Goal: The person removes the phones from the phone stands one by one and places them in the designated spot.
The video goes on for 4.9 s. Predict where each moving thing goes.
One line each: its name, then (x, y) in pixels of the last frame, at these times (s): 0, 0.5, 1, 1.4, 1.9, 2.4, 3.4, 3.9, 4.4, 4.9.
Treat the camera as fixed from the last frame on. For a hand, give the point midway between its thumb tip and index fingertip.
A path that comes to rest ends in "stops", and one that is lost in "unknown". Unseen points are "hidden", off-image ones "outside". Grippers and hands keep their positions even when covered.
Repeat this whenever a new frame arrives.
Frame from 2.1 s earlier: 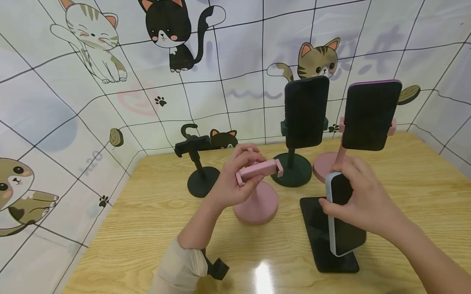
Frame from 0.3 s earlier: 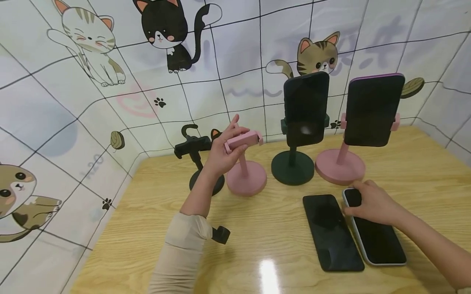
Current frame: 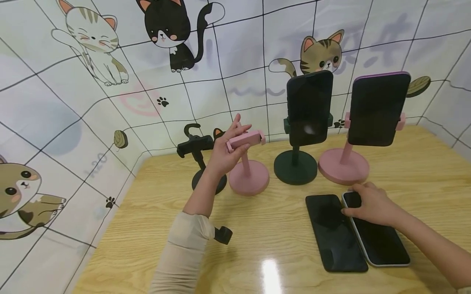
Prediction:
left hand: (252, 136) (252, 135) (250, 135) (249, 135) (243, 133) (247, 161) (291, 159) (293, 147) (294, 138) (294, 131)
right hand: (349, 203) (349, 201) (349, 202) (349, 203) (349, 206) (349, 209) (339, 187) (339, 162) (338, 149) (337, 136)

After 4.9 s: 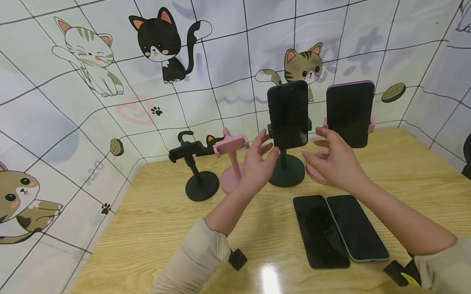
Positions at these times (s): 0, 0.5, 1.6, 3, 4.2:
dark green phone stand: (283, 155) (283, 155) (283, 155) (279, 165) (268, 203)
black phone: (288, 115) (288, 115) (288, 115) (285, 123) (274, 163)
left hand: (275, 137) (275, 131) (276, 125) (271, 135) (260, 179)
right hand: (314, 141) (312, 130) (308, 119) (305, 133) (293, 174)

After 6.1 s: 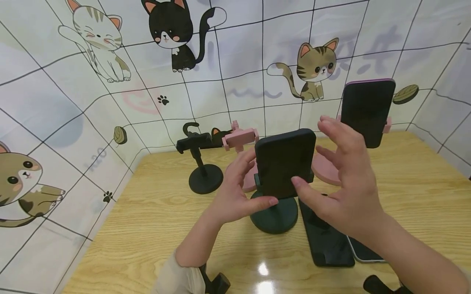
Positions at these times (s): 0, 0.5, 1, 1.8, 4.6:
dark green phone stand: (274, 203) (271, 210) (270, 205) (270, 205) (273, 188)
left hand: (275, 173) (282, 175) (281, 175) (282, 176) (290, 162)

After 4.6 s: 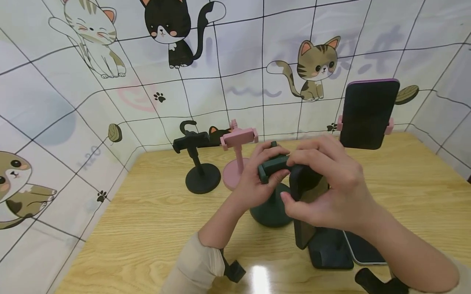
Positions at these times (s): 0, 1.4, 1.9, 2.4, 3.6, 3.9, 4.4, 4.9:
dark green phone stand: (273, 190) (290, 157) (289, 157) stops
black phone: hidden (417, 234) (410, 231) (407, 231) (404, 232) stops
left hand: (291, 163) (307, 129) stops

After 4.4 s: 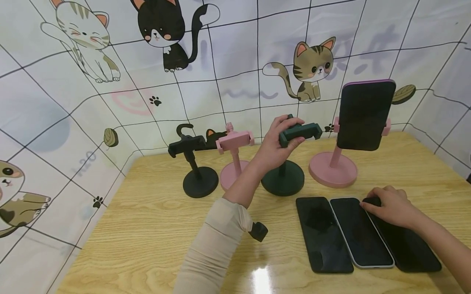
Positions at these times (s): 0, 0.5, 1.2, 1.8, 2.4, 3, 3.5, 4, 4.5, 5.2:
black phone: (403, 234) (402, 234) (403, 234) (413, 236) stops
phone with purple case: (364, 115) (364, 115) (364, 115) (364, 115) (365, 114) (367, 118) (368, 121) (369, 120) (371, 118) (359, 130)
pink phone stand: (336, 154) (336, 154) (336, 154) (336, 154) (344, 157) (345, 159) (347, 159) (347, 158) (350, 163) (336, 177)
left hand: (307, 132) (307, 131) (298, 132) (308, 153) (345, 129) (349, 128) (348, 132) (348, 130) (350, 131) (335, 146)
right hand: (368, 203) (368, 202) (367, 203) (377, 178) (383, 131) (388, 133) (389, 137) (390, 135) (394, 134) (383, 146)

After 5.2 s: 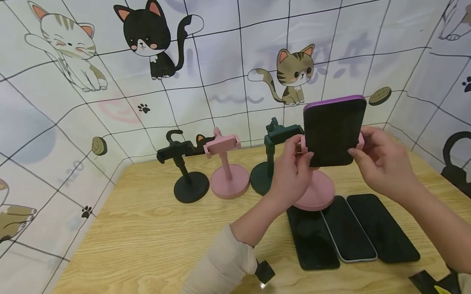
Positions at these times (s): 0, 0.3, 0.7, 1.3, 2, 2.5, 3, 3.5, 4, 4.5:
phone with purple case: (333, 131) (319, 139) (290, 158) (272, 175) (273, 182) (271, 182) (271, 183) (266, 184) (264, 184) (264, 179)
pink phone stand: (316, 176) (303, 184) (275, 200) (259, 215) (259, 217) (256, 217) (251, 220) stops
left hand: (314, 147) (301, 156) (276, 176) (261, 192) (260, 197) (255, 193) (260, 180) (269, 188) (268, 192) (268, 194)
right hand: (356, 146) (339, 152) (308, 168) (290, 182) (290, 186) (293, 177) (276, 183) (242, 177) (250, 171) (250, 172)

